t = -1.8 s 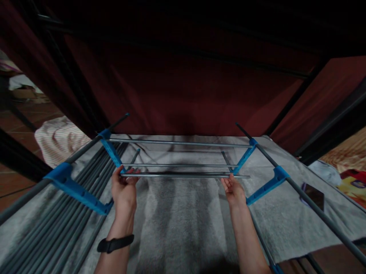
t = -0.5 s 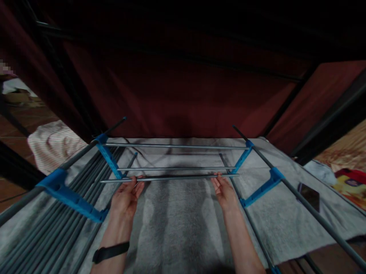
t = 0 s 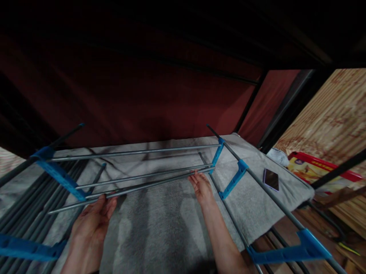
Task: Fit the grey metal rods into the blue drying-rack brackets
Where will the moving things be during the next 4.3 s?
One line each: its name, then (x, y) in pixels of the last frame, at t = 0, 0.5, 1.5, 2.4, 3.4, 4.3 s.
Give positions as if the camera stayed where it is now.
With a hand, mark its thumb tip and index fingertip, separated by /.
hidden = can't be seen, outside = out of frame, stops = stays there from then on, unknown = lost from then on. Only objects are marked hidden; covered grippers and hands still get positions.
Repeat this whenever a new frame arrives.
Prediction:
grey metal rod: (150, 185) (154, 187) (151, 188) (156, 190) (106, 179) (154, 187)
left hand: (108, 201)/(104, 198) (117, 198)/(115, 197) (145, 204)/(151, 189) (146, 205)/(149, 191) (127, 189)/(127, 174) (140, 199)/(155, 185)
right hand: (195, 173)/(198, 175) (198, 174)/(201, 177) (200, 183)/(200, 181) (201, 185)/(202, 182) (177, 191)/(179, 192) (188, 181)/(189, 177)

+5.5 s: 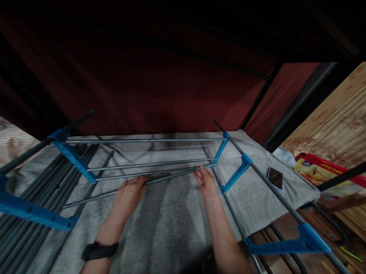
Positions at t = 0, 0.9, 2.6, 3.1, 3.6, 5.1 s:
grey metal rod: (156, 180) (161, 174) (155, 175) (155, 175) (153, 175) (157, 175)
left hand: (144, 185)/(148, 182) (111, 180)/(96, 175) unknown
right hand: (199, 164)/(204, 171) (208, 166)/(209, 169) (202, 164)/(205, 168) (202, 165)/(206, 166) (203, 165)/(206, 167) (205, 164)/(209, 170)

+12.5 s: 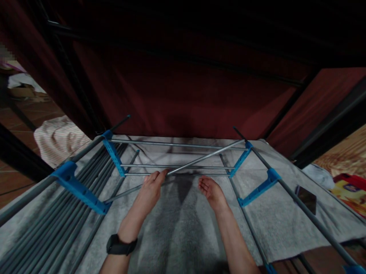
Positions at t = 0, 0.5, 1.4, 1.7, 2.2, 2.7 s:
grey metal rod: (174, 171) (172, 182) (182, 182) (187, 183) (187, 183) (184, 178)
left hand: (159, 181)/(169, 171) (162, 186)/(172, 180) (153, 186)/(159, 184) (158, 188)/(162, 186) (157, 187)/(163, 185) (141, 178)/(128, 168)
right hand: (204, 180)/(204, 178) (214, 173)/(215, 172) (223, 174)/(225, 179) (226, 178)/(226, 179) (225, 177)/(225, 179) (226, 174)/(226, 179)

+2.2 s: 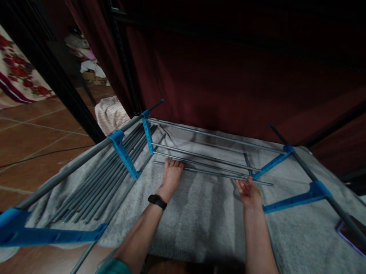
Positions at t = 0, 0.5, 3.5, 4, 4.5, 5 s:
grey metal rod: (206, 172) (204, 167) (196, 158) (198, 157) (197, 161) (197, 160)
left hand: (178, 169)/(183, 168) (166, 157)/(157, 146) unknown
right hand: (248, 177)/(247, 179) (249, 174)/(248, 179) (251, 162)/(254, 163) (251, 161)/(254, 162) (248, 169)/(253, 172) (247, 170)/(252, 173)

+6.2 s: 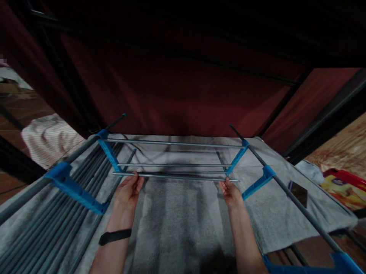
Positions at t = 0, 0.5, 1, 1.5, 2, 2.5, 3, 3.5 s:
grey metal rod: (178, 177) (181, 178) (177, 178) (172, 185) (177, 186) (177, 185) (178, 181) (170, 180)
left hand: (138, 176)/(134, 176) (151, 177)/(147, 181) (172, 181)/(172, 184) (171, 190)/(178, 184) (174, 192)/(182, 183) (173, 191)/(182, 182) (159, 187)/(166, 181) (141, 188)/(148, 181)
right hand: (224, 179)/(228, 181) (215, 178)/(217, 179) (210, 177)/(212, 179) (208, 179)/(210, 181) (211, 180)/(211, 180) (211, 179)/(213, 179) (215, 175)/(216, 176) (223, 169)/(224, 172)

